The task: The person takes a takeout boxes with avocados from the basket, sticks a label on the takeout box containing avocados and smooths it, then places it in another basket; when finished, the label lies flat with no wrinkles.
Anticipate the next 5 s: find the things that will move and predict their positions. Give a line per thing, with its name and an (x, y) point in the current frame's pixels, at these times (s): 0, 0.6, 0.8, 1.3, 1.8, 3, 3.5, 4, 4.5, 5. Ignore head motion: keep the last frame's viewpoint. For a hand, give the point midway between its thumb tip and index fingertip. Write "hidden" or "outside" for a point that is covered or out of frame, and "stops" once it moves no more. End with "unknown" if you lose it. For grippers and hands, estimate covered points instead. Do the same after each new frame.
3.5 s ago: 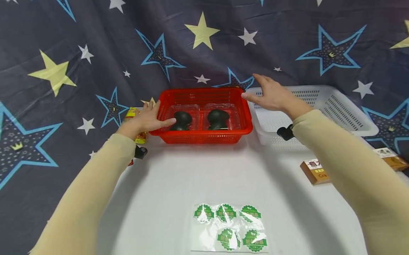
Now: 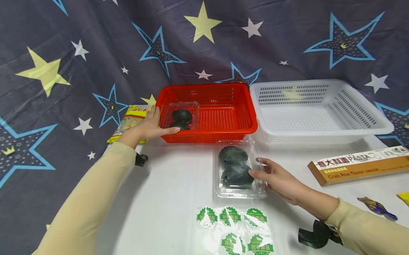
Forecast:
left hand: (173, 117) (172, 116) (181, 117) (227, 173) (223, 174) (215, 160) (220, 157) (215, 160) (210, 206) unknown
right hand: (259, 167) (260, 153) (256, 145) (249, 145) (259, 147) (262, 155) (267, 161) (272, 158) (239, 212) (213, 218)

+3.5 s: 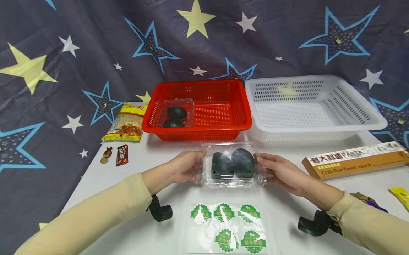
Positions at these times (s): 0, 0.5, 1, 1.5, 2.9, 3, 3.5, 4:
round green and white label sticker: (201, 213) (201, 213) (201, 213) (198, 215) (228, 156) (228, 156) (228, 157) (224, 156)
left hand: (215, 154) (210, 157) (204, 204) unknown
right hand: (262, 158) (267, 155) (233, 210) (207, 216) (230, 155) (230, 155) (231, 157) (234, 168)

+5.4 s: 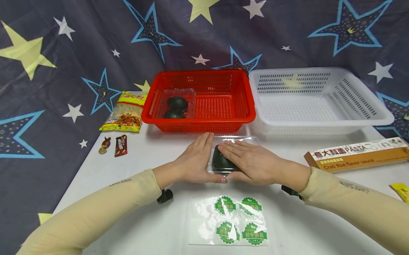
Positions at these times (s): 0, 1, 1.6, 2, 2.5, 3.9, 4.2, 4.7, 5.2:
right hand: (229, 163) (231, 172) (235, 173) (241, 175) (226, 167) (233, 173) (227, 174) (237, 177) (240, 174)

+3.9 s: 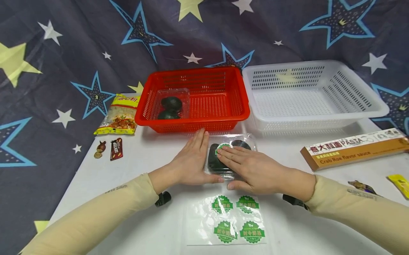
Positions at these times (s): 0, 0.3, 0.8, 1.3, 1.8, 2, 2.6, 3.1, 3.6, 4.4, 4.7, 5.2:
right hand: (228, 172) (221, 174) (232, 176) (235, 173) (223, 164) (229, 164) (234, 170) (228, 177) (236, 182) (235, 165) (237, 177) (218, 168)

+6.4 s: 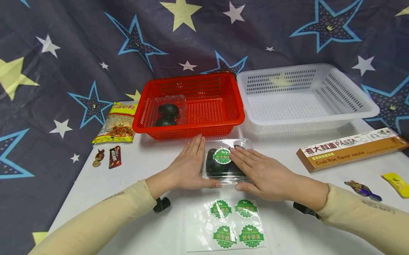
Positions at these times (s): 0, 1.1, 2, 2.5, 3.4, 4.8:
clear plastic takeout box with avocados: (228, 161) (228, 161) (228, 161) (229, 163) (221, 165) (232, 163)
right hand: (239, 172) (216, 172) (234, 172) (253, 160) (251, 149) (260, 151)

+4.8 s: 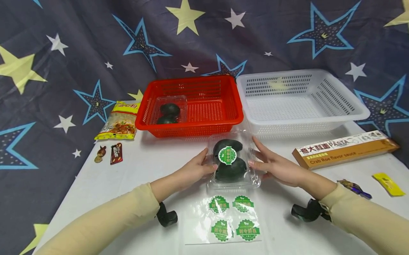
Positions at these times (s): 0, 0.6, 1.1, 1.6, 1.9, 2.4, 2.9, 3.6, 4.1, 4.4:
clear plastic takeout box with avocados: (231, 160) (242, 160) (277, 154) (321, 76) (285, 83) (269, 103) (268, 107) stops
round green and white label sticker: (228, 155) (238, 154) (268, 146) (313, 66) (276, 77) (260, 101) (265, 102) stops
left hand: (218, 157) (236, 128) (255, 116) (255, 119) (255, 120) (255, 121) (255, 121) (255, 121) (256, 119) (247, 113)
right hand: (258, 149) (268, 147) (307, 134) (354, 46) (306, 58) (282, 86) (285, 97) (283, 103) (283, 102) (267, 93)

